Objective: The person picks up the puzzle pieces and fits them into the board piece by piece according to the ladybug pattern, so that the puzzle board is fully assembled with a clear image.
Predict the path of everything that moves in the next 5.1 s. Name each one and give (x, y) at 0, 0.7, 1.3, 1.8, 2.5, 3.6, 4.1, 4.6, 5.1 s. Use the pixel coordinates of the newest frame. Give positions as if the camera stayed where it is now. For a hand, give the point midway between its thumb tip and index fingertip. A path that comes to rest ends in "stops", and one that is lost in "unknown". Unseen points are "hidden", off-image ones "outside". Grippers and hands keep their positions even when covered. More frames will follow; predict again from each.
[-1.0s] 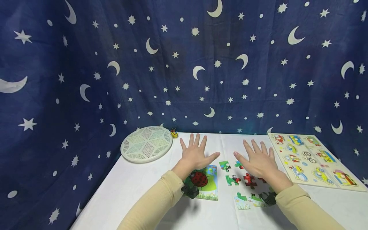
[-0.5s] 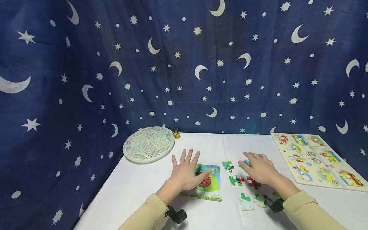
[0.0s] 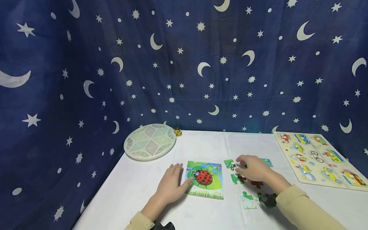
green corner puzzle piece with ladybug antennae: (229, 164) (229, 164) (231, 164) (230, 164) (223, 162) (204, 167) (198, 167) stops
left hand: (190, 171) (193, 182) (200, 182) (200, 181) unknown
right hand: (238, 167) (230, 166) (233, 167) (233, 163) (225, 159) (209, 165) (204, 165) stops

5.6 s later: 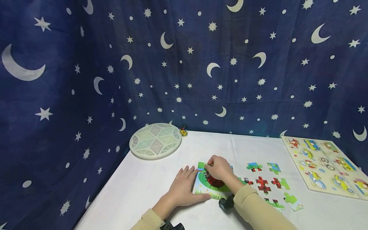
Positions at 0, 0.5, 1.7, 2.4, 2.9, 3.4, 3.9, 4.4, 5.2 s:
right hand: (209, 167) (216, 166) (238, 165) (248, 164) (253, 167) (255, 168) (256, 169) (258, 169) (254, 167)

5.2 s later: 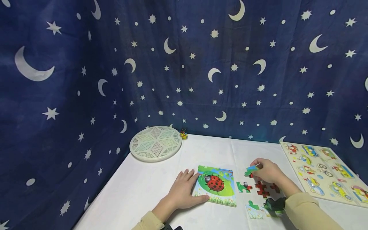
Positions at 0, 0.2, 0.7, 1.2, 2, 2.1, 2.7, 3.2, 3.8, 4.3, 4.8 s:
blue, green and red edge puzzle piece: (251, 171) (248, 169) (238, 168) (231, 170) (223, 172) (222, 172) (217, 173) stops
right hand: (254, 171) (252, 170) (242, 168) (236, 169) (227, 172) (226, 172) (221, 173) (219, 174) (218, 175) (218, 175) (223, 172)

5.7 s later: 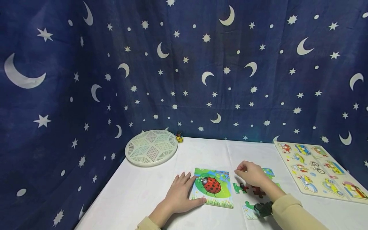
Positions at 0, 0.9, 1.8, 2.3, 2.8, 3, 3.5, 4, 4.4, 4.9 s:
blue corner puzzle piece with green leaves: (269, 172) hidden (267, 171) (262, 170) (257, 169) (255, 169) (245, 171) (239, 172) (233, 174) (226, 176)
right hand: (239, 173) (257, 173) (272, 174) unknown

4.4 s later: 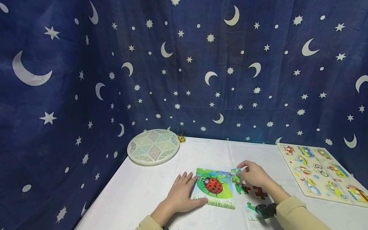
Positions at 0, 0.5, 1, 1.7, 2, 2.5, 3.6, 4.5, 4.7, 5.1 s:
blue corner puzzle piece with green leaves: (235, 175) (228, 177) (225, 178) (223, 177) (223, 177) (223, 176) (226, 173) stops
right hand: (240, 172) (234, 174) (230, 175) (228, 177) (227, 177) (227, 178) (240, 188) (246, 190) (245, 190) (241, 189)

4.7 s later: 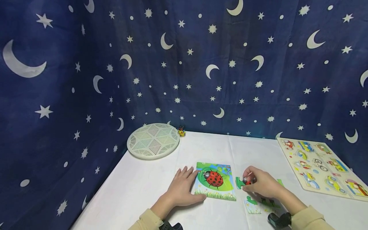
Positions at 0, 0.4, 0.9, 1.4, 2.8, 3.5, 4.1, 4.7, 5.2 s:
green edge puzzle piece with ladybug head: (243, 183) (239, 181) (232, 176) (220, 178) (205, 174) stops
right hand: (245, 185) (242, 184) (234, 179) (222, 181) (211, 179) (206, 176) stops

